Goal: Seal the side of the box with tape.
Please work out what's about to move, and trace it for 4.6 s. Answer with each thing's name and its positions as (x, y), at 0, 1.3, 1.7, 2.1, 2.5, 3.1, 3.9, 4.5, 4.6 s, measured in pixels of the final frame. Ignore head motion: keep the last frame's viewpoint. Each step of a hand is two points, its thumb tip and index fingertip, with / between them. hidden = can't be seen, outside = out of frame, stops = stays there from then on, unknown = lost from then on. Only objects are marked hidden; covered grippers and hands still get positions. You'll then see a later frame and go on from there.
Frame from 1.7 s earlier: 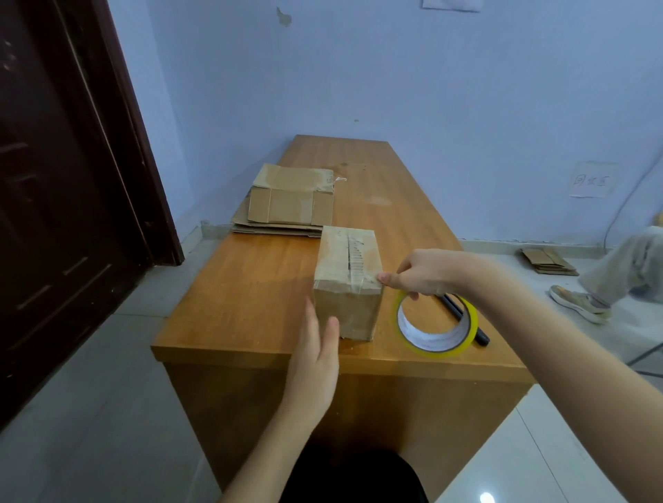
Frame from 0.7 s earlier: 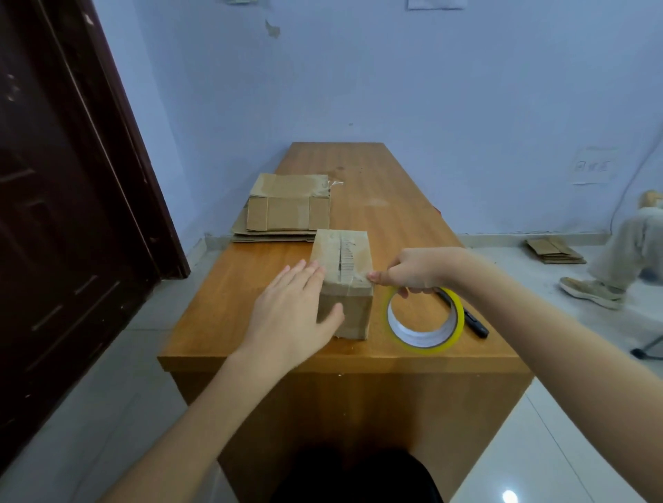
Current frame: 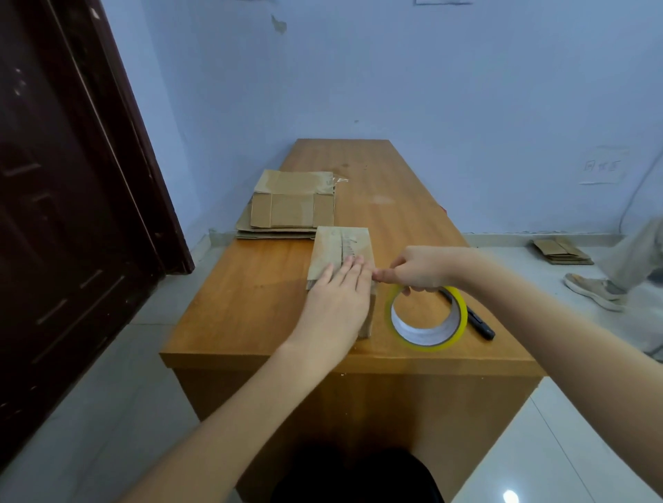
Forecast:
yellow tape roll: (427, 314) (455, 323) (450, 317) (445, 309) stops
black utility knife: (474, 320) (474, 320) (474, 320) (474, 320) (474, 320) (474, 320) (460, 293) (422, 295) (421, 296)
left hand: (354, 290)/(375, 242) (358, 296)/(363, 265) (369, 284)/(363, 264) (373, 281)/(367, 263) (361, 293)/(361, 266) (371, 279)/(372, 257) (384, 275)/(400, 263) (369, 275)/(383, 247) (369, 277)/(384, 247)
right hand: (366, 269)/(404, 292) (409, 276)/(454, 293) (389, 280)/(410, 273) (374, 298)/(373, 264) (374, 333)/(382, 281) (366, 312)/(368, 272) (463, 297)/(472, 301) (418, 303)/(402, 302) (415, 300)/(402, 292)

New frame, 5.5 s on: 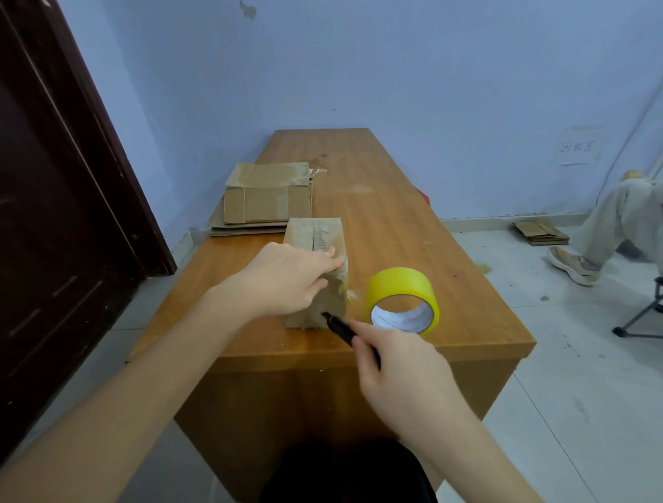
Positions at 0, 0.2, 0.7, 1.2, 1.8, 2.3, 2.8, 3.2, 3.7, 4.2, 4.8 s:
yellow tape roll: (401, 302) (401, 302) (401, 302) (401, 302) (401, 302) (401, 321) (427, 351) (453, 312) (423, 297) (417, 299) (392, 305)
black utility knife: (347, 334) (365, 324) (466, 254) (453, 287) hidden hidden hidden (454, 314) stops
left hand: (333, 267)/(354, 240) (333, 268)/(355, 241) (332, 268)/(354, 241) (332, 268)/(354, 241) (329, 265)/(351, 238) (330, 263)/(368, 240) (332, 264)/(367, 246) (331, 260)/(353, 236) (317, 288)/(338, 228) (297, 285)/(318, 243) (277, 290)/(304, 252)
right hand: (357, 320)/(341, 304) (377, 314)/(352, 298) (475, 269)/(468, 258) (456, 299)/(465, 299) (352, 268)/(353, 268) (361, 284)/(365, 297) (385, 295)/(394, 310) (390, 289)/(396, 293) (389, 316)/(396, 283) (397, 292)/(385, 250) (342, 291)/(321, 251)

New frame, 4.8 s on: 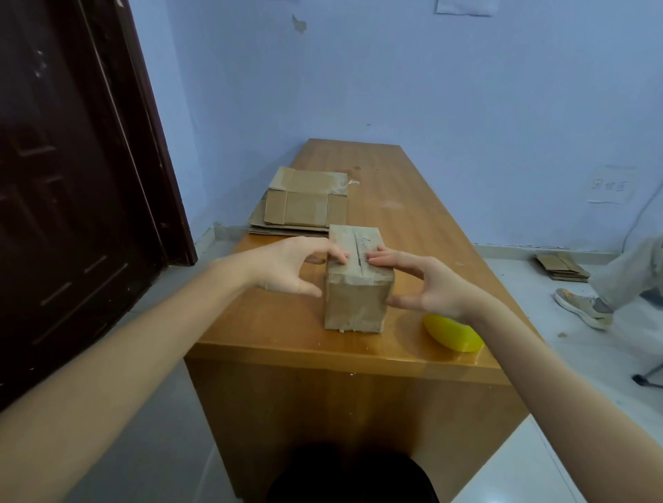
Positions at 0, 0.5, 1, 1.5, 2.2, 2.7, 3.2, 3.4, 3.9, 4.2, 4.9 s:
left hand: (323, 292)/(352, 258) (340, 292)/(347, 263) (338, 273)/(349, 261) (345, 299)/(347, 266) (365, 269)/(345, 263) (355, 282)/(347, 265) (337, 272)/(350, 266) (365, 283)/(349, 267) (336, 275)/(350, 264) (334, 248)/(345, 233) (340, 243)/(326, 251)
right hand: (384, 300)/(367, 260) (372, 297)/(368, 262) (375, 283)/(366, 262) (365, 303)/(366, 265) (367, 268)/(368, 272) (366, 278)/(366, 266) (390, 272)/(367, 269) (363, 282)/(365, 270) (387, 276)/(365, 266) (387, 229)/(373, 225) (360, 248)/(378, 236)

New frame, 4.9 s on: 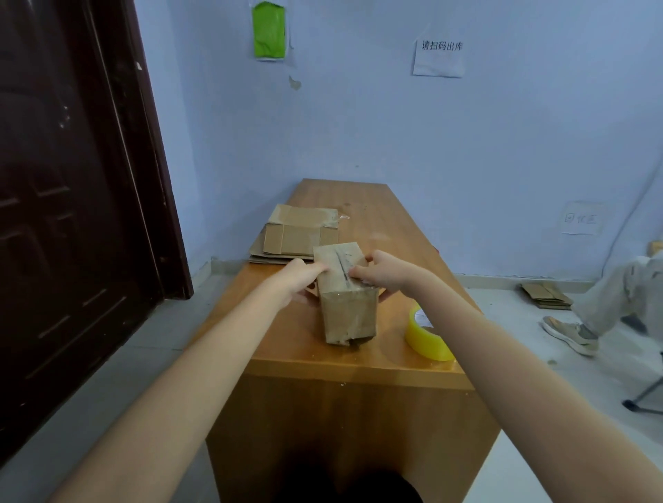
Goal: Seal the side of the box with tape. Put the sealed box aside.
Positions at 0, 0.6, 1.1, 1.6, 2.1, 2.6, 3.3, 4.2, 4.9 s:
small taped cardboard box: (346, 292) (338, 280) (338, 262) (365, 252) (401, 242) (398, 242) (386, 219) (385, 213) (385, 213)
left hand: (331, 265)/(319, 274) (356, 241)/(288, 251) (348, 232)/(306, 249) (354, 241)/(322, 246) (392, 255)/(369, 243) (382, 254)/(369, 251) (372, 228)/(359, 228) (278, 198)/(261, 204) (270, 206)/(267, 212)
right hand: (347, 270)/(363, 261) (357, 257)/(353, 253) (356, 253)/(355, 270) (380, 253)/(397, 249) (415, 255)/(430, 235) (409, 255)/(419, 243) (398, 235)/(405, 233) (326, 206)/(333, 212) (323, 214)/(338, 211)

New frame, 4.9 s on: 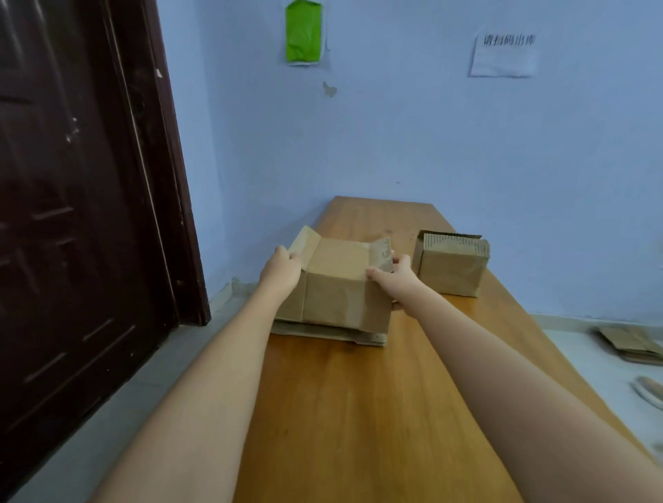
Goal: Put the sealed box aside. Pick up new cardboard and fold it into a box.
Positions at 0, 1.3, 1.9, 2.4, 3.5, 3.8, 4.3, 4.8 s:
foldable brown cardboard carton: (334, 282) (384, 366) (379, 378) (432, 468) (433, 502) outside (430, 501) (422, 484)
left hand: (291, 253)/(287, 260) (315, 304)/(299, 292) (314, 341)/(304, 321) (347, 455)/(318, 376) (358, 398)/(352, 351) (359, 419)/(374, 380) (376, 452)/(369, 379) (385, 478)/(364, 361)
right hand: (369, 269)/(389, 260) (486, 299)/(549, 290) (424, 352)/(453, 337) (495, 476)/(489, 381) (539, 413)/(507, 376) (531, 435)/(517, 371) (523, 482)/(523, 383) (518, 469)/(498, 397)

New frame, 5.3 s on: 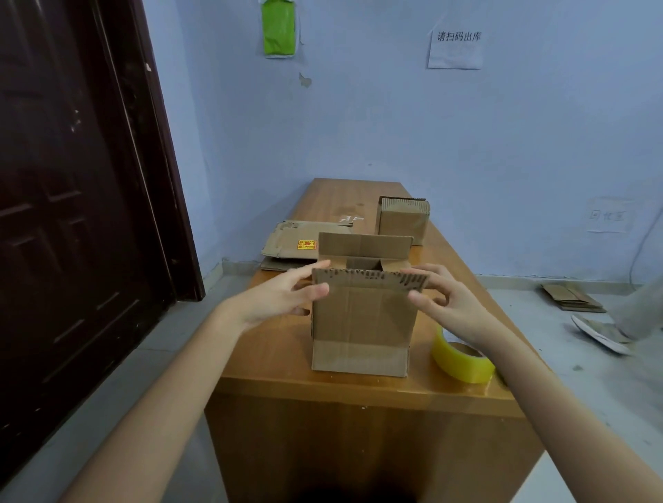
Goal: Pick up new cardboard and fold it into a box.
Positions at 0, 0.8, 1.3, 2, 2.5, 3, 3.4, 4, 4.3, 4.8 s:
foldable brown cardboard carton: (364, 306) (357, 308) (357, 314) (356, 317) (358, 289) (355, 311) (355, 295) (356, 306) stops
left hand: (335, 282)/(336, 262) (320, 270)/(308, 228) (320, 264)/(326, 260) (320, 276)/(322, 274) (317, 294)/(320, 257) (316, 330)/(312, 288) (317, 336)/(302, 283) (303, 340)/(307, 306) (299, 283)/(305, 273) (308, 268)/(316, 272)
right hand: (401, 291)/(396, 276) (391, 278)/(403, 236) (387, 267)/(390, 267) (399, 283)/(403, 274) (399, 275)/(400, 273) (386, 306)/(397, 309) (387, 318)/(396, 297) (394, 347)/(392, 315) (411, 282)/(394, 291) (411, 274)/(397, 285)

